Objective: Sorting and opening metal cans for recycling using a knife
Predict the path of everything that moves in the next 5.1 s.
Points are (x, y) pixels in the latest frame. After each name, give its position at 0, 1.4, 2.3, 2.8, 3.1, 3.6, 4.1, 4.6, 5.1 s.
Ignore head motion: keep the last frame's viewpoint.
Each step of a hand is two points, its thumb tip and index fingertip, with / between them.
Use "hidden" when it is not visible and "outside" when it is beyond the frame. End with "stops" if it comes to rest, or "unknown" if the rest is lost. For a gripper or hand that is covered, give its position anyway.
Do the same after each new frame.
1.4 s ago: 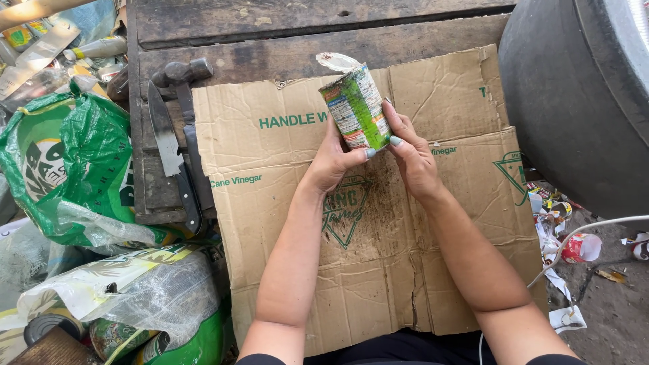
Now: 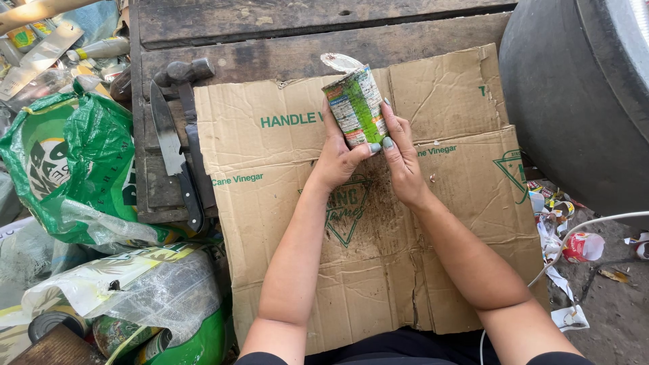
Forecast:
opened tin can with green label: (356, 108) (372, 127) (371, 129) (374, 127) (369, 132) (373, 131) (420, 149) (397, 173) (395, 174)
left hand: (374, 148)/(326, 93) (382, 150)/(342, 112) (379, 156)/(348, 110) (381, 152)/(351, 109) (387, 158)/(356, 114) (382, 145)/(359, 120) (332, 125)/(380, 120) (404, 178)/(384, 128) (411, 188)/(392, 134)
right hand: (384, 139)/(380, 103) (394, 157)/(400, 120) (392, 161)/(396, 126) (393, 158)/(399, 125) (389, 163)/(393, 126) (387, 165)/(408, 121) (471, 138)/(449, 110) (419, 145)/(410, 110) (413, 150)/(396, 123)

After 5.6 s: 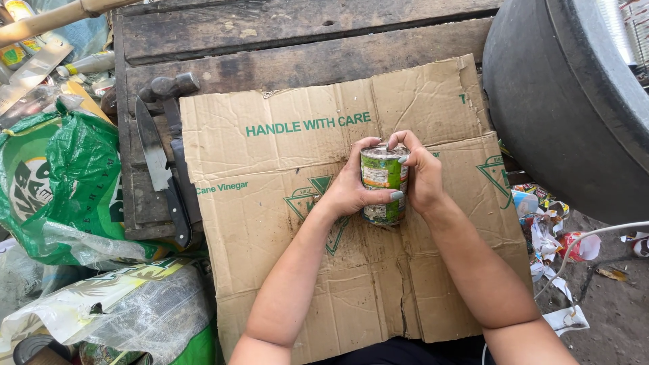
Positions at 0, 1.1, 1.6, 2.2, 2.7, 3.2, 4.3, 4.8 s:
opened tin can with green label: (384, 184) (385, 182) (385, 181) (385, 182) (384, 181) (378, 174) (371, 173) (367, 174)
left hand: (400, 200)/(381, 144) (399, 196)/(380, 144) (400, 194)/(379, 145) (401, 189)/(379, 144) (398, 186)/(378, 143) (391, 167)/(371, 136) (384, 152)/(368, 133) (377, 146)/(366, 135)
right hand: (404, 164)/(392, 143) (405, 172)/(396, 147) (405, 165)/(393, 145) (402, 162)/(393, 144) (407, 160)/(396, 144) (392, 169)/(392, 129) (377, 169)/(384, 144) (373, 171)/(383, 157)

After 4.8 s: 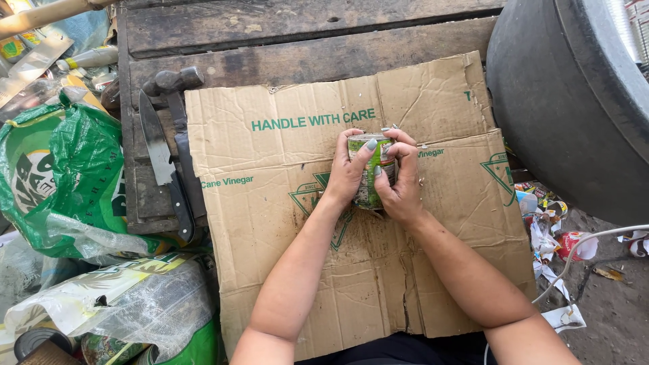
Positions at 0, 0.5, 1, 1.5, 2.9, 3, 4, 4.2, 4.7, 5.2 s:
opened tin can with green label: (371, 170) (370, 174) (368, 173) (363, 173) (367, 171) (367, 170) (376, 174) (379, 177) (398, 146) (361, 130)
left hand: (381, 143)/(370, 132) (374, 148)/(368, 137) (370, 152)/(369, 133) (357, 158)/(367, 130) (362, 156)/(366, 129) (363, 155)/(365, 130) (380, 154)/(371, 133) (383, 153)/(373, 128) (387, 163)/(383, 121) (359, 130)/(358, 123)
right hand: (377, 168)/(387, 154) (369, 172)/(387, 151) (363, 174)/(383, 150) (354, 177)/(371, 153) (360, 175)/(376, 152) (361, 175)/(377, 151) (391, 153)/(391, 135) (397, 149)/(390, 144) (442, 134)/(433, 139) (324, 220)/(316, 215)

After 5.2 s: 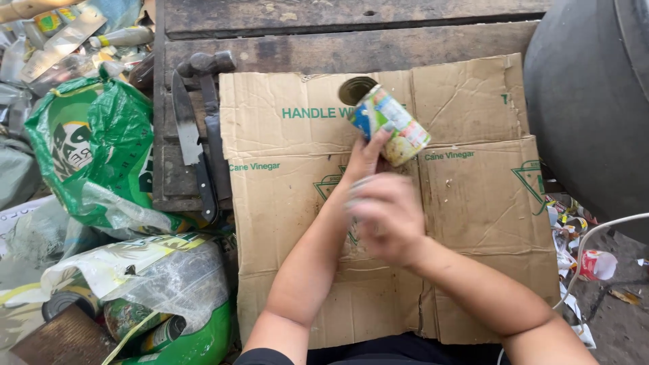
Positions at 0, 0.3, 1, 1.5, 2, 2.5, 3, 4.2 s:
black-handled kitchen knife: (192, 148) (188, 150) (184, 159) (436, 255) (447, 245) (449, 247) (443, 245) (437, 238)
left hand: (389, 126)/(387, 119) (383, 123)/(392, 129) (372, 114)/(397, 129) (365, 126)/(383, 118) (366, 134)/(383, 119) (372, 138)/(389, 124) (376, 134)/(390, 119) (378, 134)/(380, 111)
right hand: (354, 210)/(347, 204) (198, 234)/(182, 210) (251, 235)/(254, 149) (441, 294)/(429, 245) (456, 295)/(452, 257) (459, 296)/(454, 257) (451, 291)/(448, 253) (453, 281)/(444, 249)

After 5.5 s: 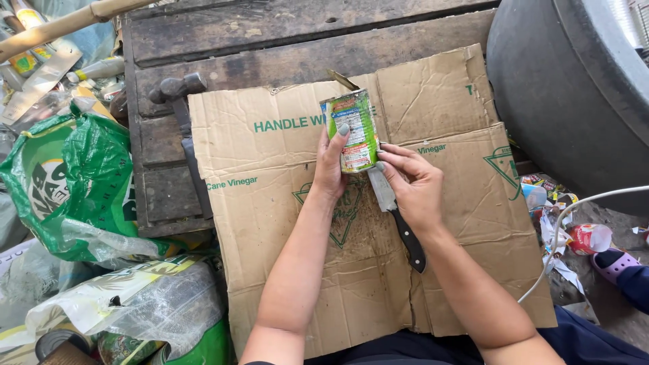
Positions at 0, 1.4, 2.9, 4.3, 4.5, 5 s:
right hand: (376, 164)/(378, 152) (377, 165)/(378, 157) (373, 160)/(375, 153) (373, 152)/(371, 158) (379, 153)/(377, 153) (370, 157)/(370, 140)

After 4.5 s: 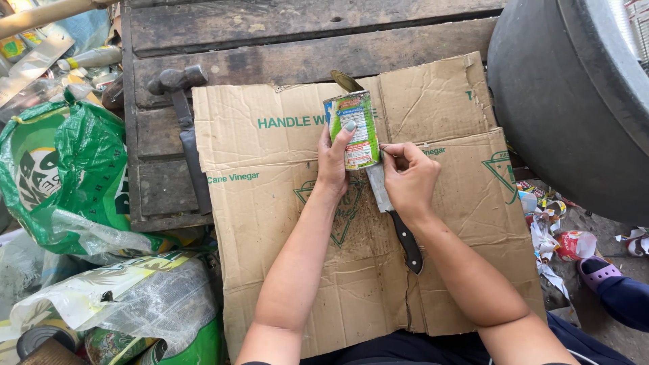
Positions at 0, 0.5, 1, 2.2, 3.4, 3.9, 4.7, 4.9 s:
opened tin can with green label: (354, 130) (355, 130) (355, 131) (380, 149) (325, 118) (324, 115) (320, 115) (326, 115)
black-handled kitchen knife: (384, 203) (384, 203) (384, 203) (384, 203) (385, 187) (422, 192) (413, 226) (414, 231)
left hand: (355, 127)/(347, 112) (354, 127)/(350, 112) (354, 129)/(351, 115) (387, 161)/(375, 122) (317, 126)/(310, 106) (322, 127)/(307, 107) (335, 123)/(304, 101) (339, 124)/(311, 98)
right hand: (384, 153)/(382, 153) (374, 156)/(376, 139) (383, 154)/(379, 144) (410, 130)/(406, 134) (382, 195)/(385, 179) (423, 188)/(409, 156) (406, 230)/(399, 187) (406, 234)/(398, 190)

